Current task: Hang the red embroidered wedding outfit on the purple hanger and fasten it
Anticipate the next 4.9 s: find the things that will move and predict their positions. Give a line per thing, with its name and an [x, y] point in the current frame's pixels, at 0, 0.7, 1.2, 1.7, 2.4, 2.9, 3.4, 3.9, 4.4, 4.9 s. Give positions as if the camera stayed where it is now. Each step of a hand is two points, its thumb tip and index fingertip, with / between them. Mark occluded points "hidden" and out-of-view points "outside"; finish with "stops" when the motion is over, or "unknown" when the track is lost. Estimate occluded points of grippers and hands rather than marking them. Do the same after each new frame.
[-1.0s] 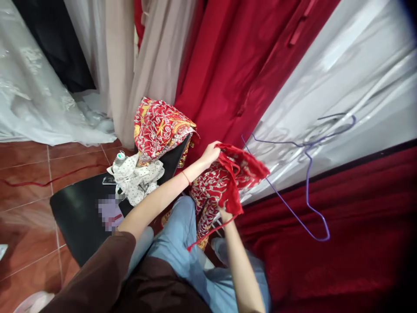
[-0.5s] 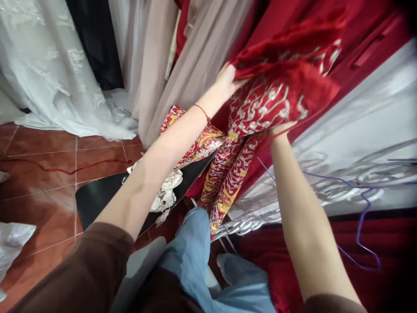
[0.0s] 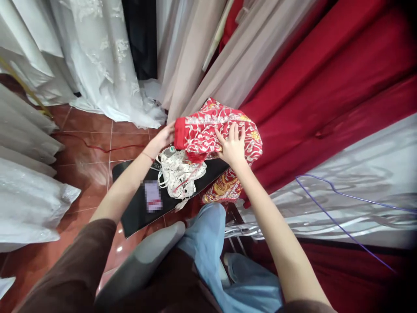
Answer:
red embroidered skirt: [218, 143] [212, 143] [213, 146] [226, 137] [259, 202] [378, 280] [306, 254] [297, 251] [318, 266] [312, 262]
left hand: [181, 127]/[183, 124] [147, 181]/[146, 174] [183, 146]/[186, 147] [200, 132]/[200, 130] [278, 152]/[275, 156] [354, 160]/[327, 166] [331, 213]/[312, 211] [321, 207]/[310, 202] [342, 208]/[326, 210] [333, 209]/[318, 212]
right hand: [218, 150]/[216, 126] [216, 153]/[215, 130] [217, 139]/[218, 135] [259, 112]/[244, 125] [306, 250]/[298, 241] outside [327, 308]/[344, 292] outside/[326, 301] outside outside

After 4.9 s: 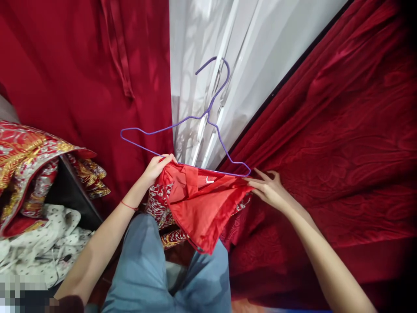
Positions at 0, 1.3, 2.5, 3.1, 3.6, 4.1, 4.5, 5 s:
red embroidered skirt: [195, 204] [188, 211] [185, 220] [183, 203] [180, 215] [182, 211] [190, 205] [190, 209]
purple wire hanger: [199, 135] [195, 133] [189, 134] [196, 136] [200, 138] [201, 139] [204, 136] [210, 138]
left hand: [174, 155]/[175, 163] [168, 156]/[171, 163] [136, 169]/[125, 173] [126, 125]/[105, 121] [148, 119]/[149, 115] [130, 135]/[142, 139] [141, 136]/[144, 126] [155, 135]/[146, 151]
right hand: [250, 188]/[247, 189] [223, 165]/[223, 166] [218, 169]/[221, 167] [232, 169]/[231, 171] [238, 172]/[235, 175] [247, 164]/[244, 165] [252, 166]/[250, 161] [212, 177]/[207, 164]

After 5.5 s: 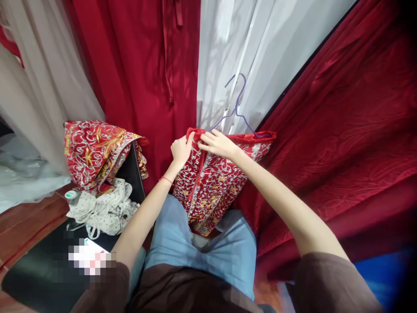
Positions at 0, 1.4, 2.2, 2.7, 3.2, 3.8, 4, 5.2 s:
red embroidered skirt: [215, 180] [219, 175] [218, 172] [217, 170] [214, 171] [215, 173] [215, 175] [218, 179]
left hand: [192, 133]/[191, 143] [195, 137]/[192, 147] [200, 192]/[199, 192] [201, 190]/[201, 193] [200, 187]/[200, 192] [200, 182]/[200, 182] [197, 168]/[194, 174] [204, 169]/[201, 175]
right hand: [203, 143]/[199, 145] [196, 175]/[199, 180] [204, 188]/[206, 192] [202, 178]/[204, 183] [204, 148]/[206, 152] [208, 136]/[207, 144] [210, 138]/[212, 143] [260, 136]/[267, 130]

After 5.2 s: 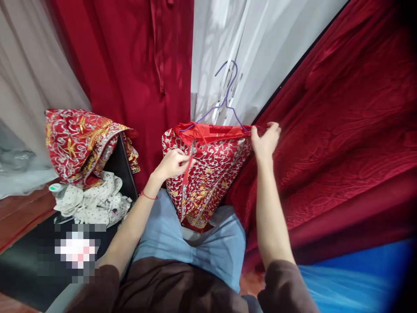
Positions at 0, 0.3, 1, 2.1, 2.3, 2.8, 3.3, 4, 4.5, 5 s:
left hand: [194, 163]/[190, 169] [197, 170]/[197, 173] [163, 115]/[166, 124] [174, 168]/[179, 172] [176, 179]/[180, 182] [169, 183]/[175, 186] [175, 183]/[174, 184] [180, 144]/[180, 145] [180, 174]/[179, 172] [181, 176]/[179, 171]
right hand: [253, 130]/[260, 124] [258, 132]/[260, 130] [245, 120]/[242, 118] [189, 165]/[191, 161] [179, 153]/[183, 150] [175, 159]/[174, 162] [185, 169]/[185, 166] [183, 190]/[188, 200] [183, 155]/[181, 163] [171, 160]/[178, 171]

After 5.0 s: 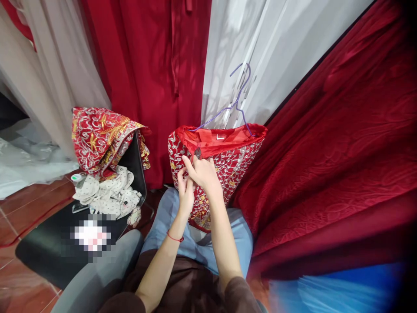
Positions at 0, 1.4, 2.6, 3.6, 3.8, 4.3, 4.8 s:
left hand: [192, 174]/[189, 169] [184, 138]/[188, 136] [187, 128]/[189, 130] [201, 145]/[200, 142] [200, 143]/[199, 144] [191, 131]/[191, 134] [183, 125]/[181, 126]
right hand: [183, 158]/[189, 169] [211, 143]/[210, 139] [208, 122]/[206, 132] [197, 139]/[192, 139] [196, 139]/[191, 139] [201, 136]/[199, 135] [215, 134]/[214, 133]

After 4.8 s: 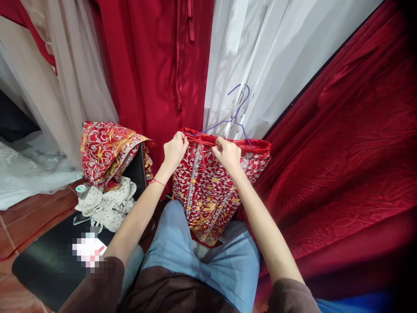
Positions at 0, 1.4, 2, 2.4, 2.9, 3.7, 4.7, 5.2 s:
red embroidered skirt: [215, 184] [219, 183] [218, 180] [204, 178] [204, 178] [204, 178] [209, 181] [211, 180]
red embroidered jacket: [111, 152] [111, 152] [111, 152] [105, 150] [115, 163] [140, 194] [124, 183] [149, 189]
left hand: [185, 138]/[183, 139] [187, 129]/[187, 129] [152, 160]/[153, 161] [106, 159]/[122, 159] unknown
right hand: [216, 146]/[215, 146] [272, 152]/[275, 157] [261, 161]/[268, 150] [251, 189]/[278, 176] [213, 228]/[214, 225] [163, 170]/[172, 174] [183, 135]/[188, 124] [187, 153]/[189, 142]

